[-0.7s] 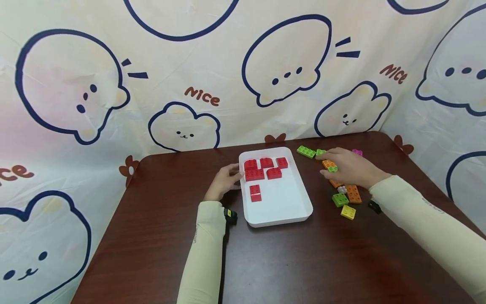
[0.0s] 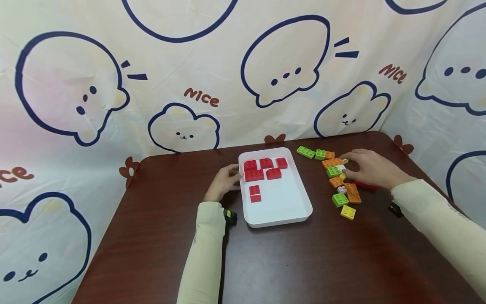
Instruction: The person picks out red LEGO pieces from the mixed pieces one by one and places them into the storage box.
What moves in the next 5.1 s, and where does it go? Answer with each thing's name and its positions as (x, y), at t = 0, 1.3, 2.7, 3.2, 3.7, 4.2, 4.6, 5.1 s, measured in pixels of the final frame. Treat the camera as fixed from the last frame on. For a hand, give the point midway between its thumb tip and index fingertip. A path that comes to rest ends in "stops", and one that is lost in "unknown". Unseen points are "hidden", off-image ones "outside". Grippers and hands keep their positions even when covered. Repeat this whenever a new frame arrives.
red LEGO brick: (366, 184) (362, 178) (359, 173) (348, 172) (339, 171) (324, 168) (315, 168) (305, 170)
right hand: (338, 167) (349, 179) (345, 175) (336, 174) (327, 173) (313, 171) (303, 172) (293, 174)

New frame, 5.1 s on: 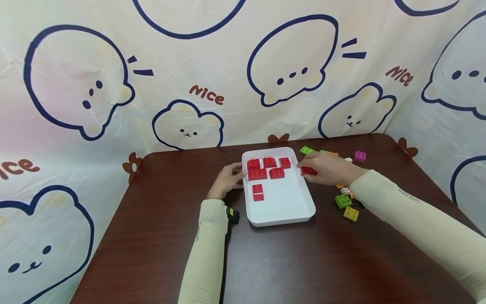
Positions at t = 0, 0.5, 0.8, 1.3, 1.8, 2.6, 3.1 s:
red LEGO brick: (309, 171) (298, 174) (294, 177) (286, 178) (280, 181) (276, 185) (276, 186)
right hand: (297, 174) (288, 177) (283, 181) (275, 183) (270, 185) (266, 189) (267, 191)

